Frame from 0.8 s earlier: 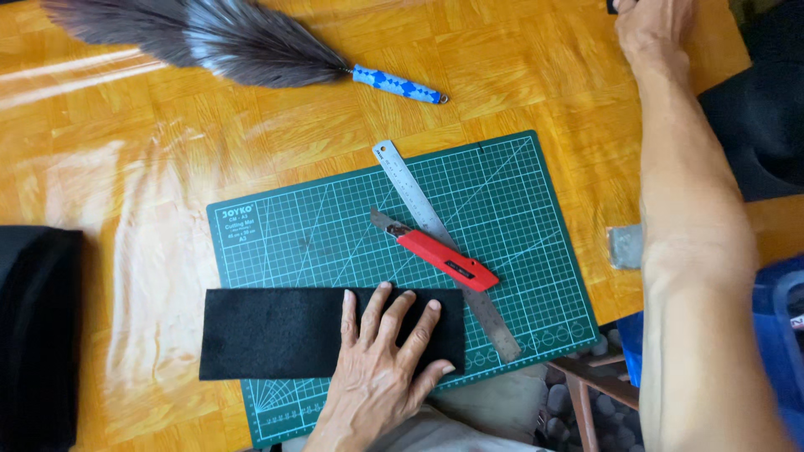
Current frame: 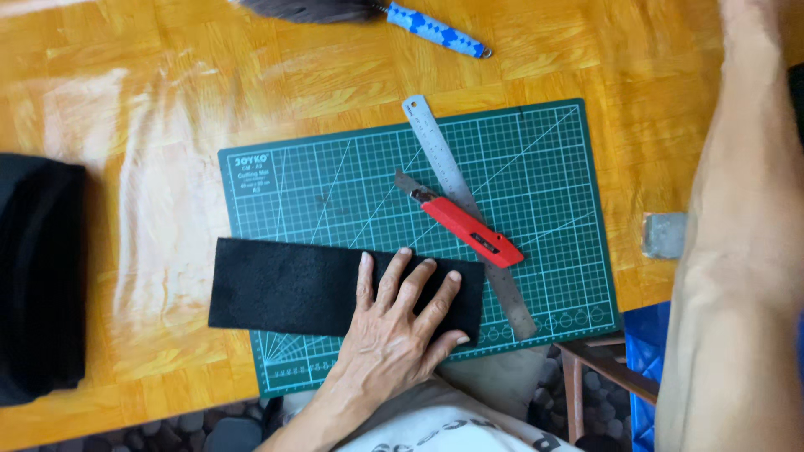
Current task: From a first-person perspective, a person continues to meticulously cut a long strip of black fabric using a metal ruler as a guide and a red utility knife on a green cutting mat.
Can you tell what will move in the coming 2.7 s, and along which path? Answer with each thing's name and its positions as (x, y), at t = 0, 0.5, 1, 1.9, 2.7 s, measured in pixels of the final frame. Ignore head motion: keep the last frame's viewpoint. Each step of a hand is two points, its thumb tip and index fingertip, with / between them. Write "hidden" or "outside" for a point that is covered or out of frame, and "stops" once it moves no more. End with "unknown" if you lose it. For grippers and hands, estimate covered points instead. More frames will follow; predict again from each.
black fabric strip: (343, 293) (343, 293) (343, 293) (392, 316) (406, 317)
red utility knife: (464, 225) (463, 230) (444, 132) hidden (449, 138)
metal ruler: (466, 210) (466, 210) (460, 124) (528, 159) (528, 159)
left hand: (466, 336)/(456, 278) (459, 341)/(444, 290) (500, 328)/(462, 273) (361, 389)/(345, 342) (364, 363)/(351, 345)

